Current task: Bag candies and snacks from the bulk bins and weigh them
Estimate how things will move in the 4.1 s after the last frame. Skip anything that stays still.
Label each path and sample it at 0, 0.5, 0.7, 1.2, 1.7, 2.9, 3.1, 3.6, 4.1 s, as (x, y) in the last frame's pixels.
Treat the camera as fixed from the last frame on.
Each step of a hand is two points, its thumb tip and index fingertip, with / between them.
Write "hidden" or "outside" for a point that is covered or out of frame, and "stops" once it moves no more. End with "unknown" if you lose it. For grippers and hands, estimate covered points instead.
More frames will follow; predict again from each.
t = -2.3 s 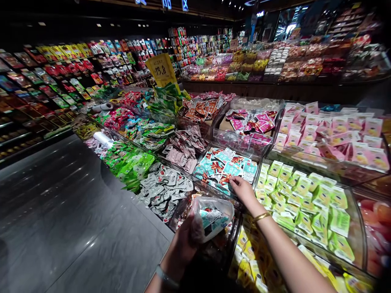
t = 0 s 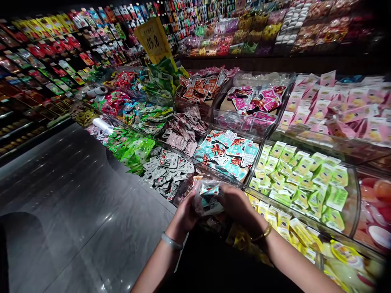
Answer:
clear plastic bag with blue print: (209, 198) (210, 197) (212, 196) (212, 196) (216, 195) (210, 200) (206, 203) (192, 259) outside
teal snack packet: (249, 154) (249, 154) (249, 154) (249, 154) (244, 147) hidden hidden hidden hidden
left hand: (198, 190)/(202, 183) (200, 190)/(206, 183) (201, 190)/(209, 187) (200, 190)/(207, 186) (201, 189)/(204, 182) (196, 195)/(199, 185) (186, 199)/(189, 188) (140, 273)/(151, 258) outside

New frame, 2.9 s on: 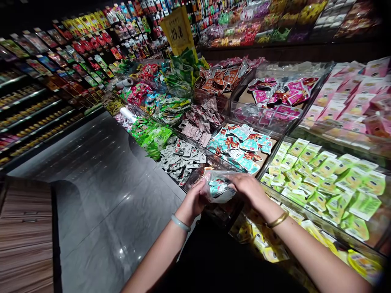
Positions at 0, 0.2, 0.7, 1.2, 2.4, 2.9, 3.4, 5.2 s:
clear plastic bag with blue print: (219, 186) (215, 188) (199, 228) outside hidden hidden hidden hidden
left hand: (207, 179)/(210, 172) (197, 180)/(201, 172) (158, 227)/(166, 220) outside unknown
right hand: (229, 185)/(226, 178) (233, 192)/(232, 190) (238, 214)/(238, 214) outside unknown

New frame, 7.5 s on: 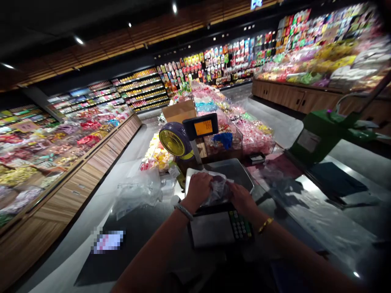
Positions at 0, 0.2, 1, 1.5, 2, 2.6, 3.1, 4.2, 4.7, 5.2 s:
clear plastic bag with blue print: (216, 188) (217, 188) (213, 187) (213, 187) (213, 187) (213, 187) (213, 187) (202, 188) (192, 235) (190, 258)
small white price label: hidden hidden hidden hidden hidden hidden hidden (253, 190) (239, 204) (222, 224)
left hand: (210, 184)/(213, 181) (211, 193)/(213, 183) (220, 242)/(220, 227) (222, 244)/(222, 230) (226, 244)/(227, 231) (228, 242)/(230, 230) (227, 239)/(230, 230) (191, 174)/(193, 175) (180, 226)/(178, 218) (170, 262)/(163, 243)
right hand: (230, 194)/(225, 181) (233, 194)/(227, 183) (240, 228)/(250, 213) (244, 230)/(253, 212) (239, 231)/(255, 211) (251, 199)/(254, 197) unknown

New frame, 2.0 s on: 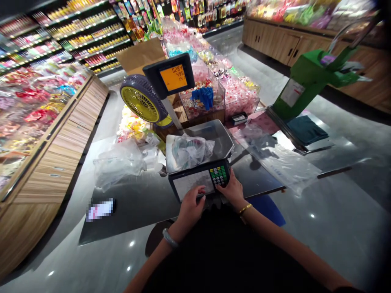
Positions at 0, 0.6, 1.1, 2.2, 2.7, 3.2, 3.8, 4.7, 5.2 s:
clear plastic bag with blue print: (191, 151) (191, 151) (191, 151) (176, 153) (165, 198) (168, 214) (164, 218) (114, 275) outside
small white price label: hidden hidden hidden (229, 149) (214, 164) (198, 183) hidden hidden outside
left hand: (204, 197)/(205, 187) (205, 196)/(207, 186) (204, 193)/(207, 187) (157, 139)/(162, 140) (144, 192)/(143, 185) (142, 223)/(134, 209) (125, 217)/(129, 213) outside/(65, 286) outside
right hand: (218, 185)/(232, 168) (229, 158)/(232, 157) unknown

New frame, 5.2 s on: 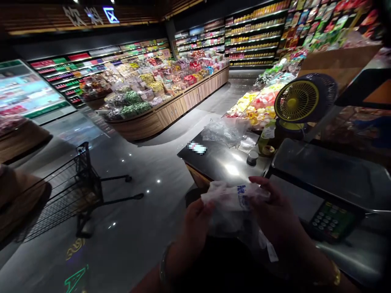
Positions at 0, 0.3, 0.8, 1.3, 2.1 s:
clear plastic bag with blue print: (233, 213) (222, 260) (164, 261) (53, 268) (26, 247)
small white price label: (271, 251) outside outside (68, 277) hidden
left hand: (214, 198)/(224, 198) (191, 231)/(188, 230) (158, 233)/(161, 230) (65, 245)/(74, 243) (19, 223)/(42, 220)
right hand: (243, 196)/(246, 181) (245, 224)/(245, 204) (169, 227)/(175, 226) (66, 237)/(60, 239) (39, 224)/(49, 210)

